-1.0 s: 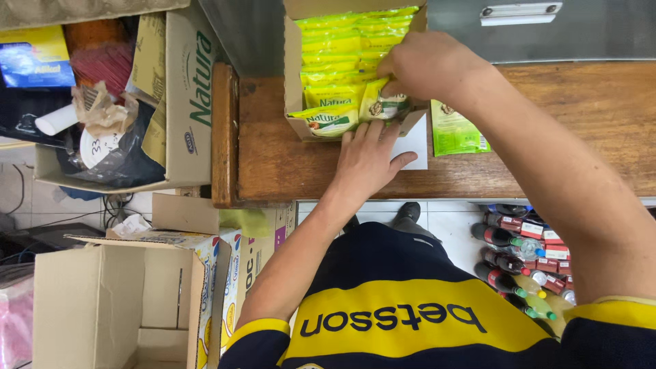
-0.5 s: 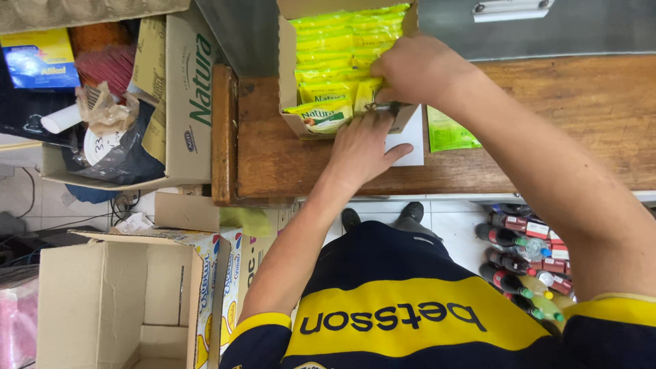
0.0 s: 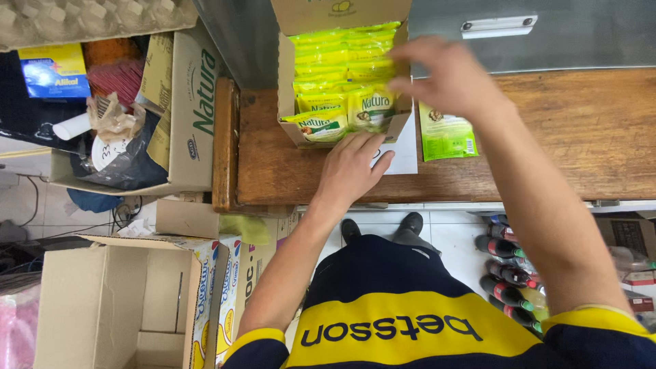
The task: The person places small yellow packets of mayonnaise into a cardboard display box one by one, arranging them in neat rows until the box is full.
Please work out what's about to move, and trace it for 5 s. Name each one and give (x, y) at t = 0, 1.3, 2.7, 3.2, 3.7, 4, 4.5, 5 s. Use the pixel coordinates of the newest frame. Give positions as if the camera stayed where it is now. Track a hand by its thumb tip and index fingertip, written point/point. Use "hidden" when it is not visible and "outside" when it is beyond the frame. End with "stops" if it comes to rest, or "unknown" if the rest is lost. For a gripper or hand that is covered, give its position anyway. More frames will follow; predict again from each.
yellow mayonnaise packet: (447, 131) (338, 128) (344, 126) (349, 124) (347, 123) (347, 119) (352, 118) (357, 120)
left hand: (389, 153)/(383, 138) (355, 169)/(349, 140) (368, 156)/(347, 149) (381, 170)/(361, 139) (373, 165)/(358, 139) (373, 168)/(358, 140) (353, 153)/(340, 134) (325, 106)/(310, 118)
right hand: (391, 87)/(391, 56) (354, 130)/(351, 120) (353, 130)/(357, 117) (353, 131)/(359, 117) (346, 126)/(353, 112) (341, 124)/(366, 118) (336, 110)/(364, 107) (367, 106)/(375, 91)

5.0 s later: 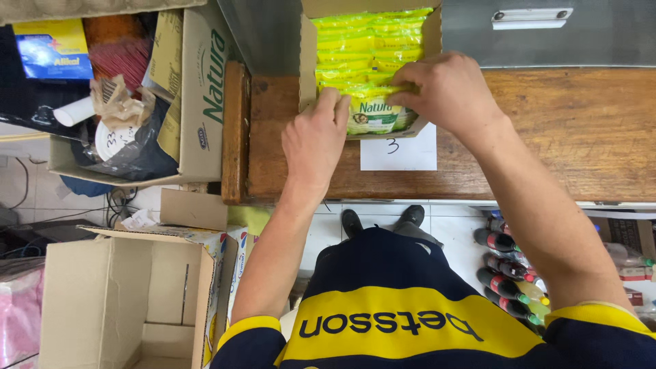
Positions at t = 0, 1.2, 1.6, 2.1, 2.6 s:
Natura cardboard display box: (371, 66) (322, 77) (291, 86) (294, 91) (299, 99)
yellow mayonnaise packet: (374, 113) (324, 130) stops
left hand: (348, 99)/(332, 112) (270, 142)/(266, 127) (258, 156)/(242, 141) (267, 167)/(248, 153) (279, 171)/(262, 160)
right hand: (390, 100)/(399, 84) (371, 124)/(373, 119) (356, 113)/(359, 114) (362, 108)/(366, 111) (363, 110)/(363, 108)

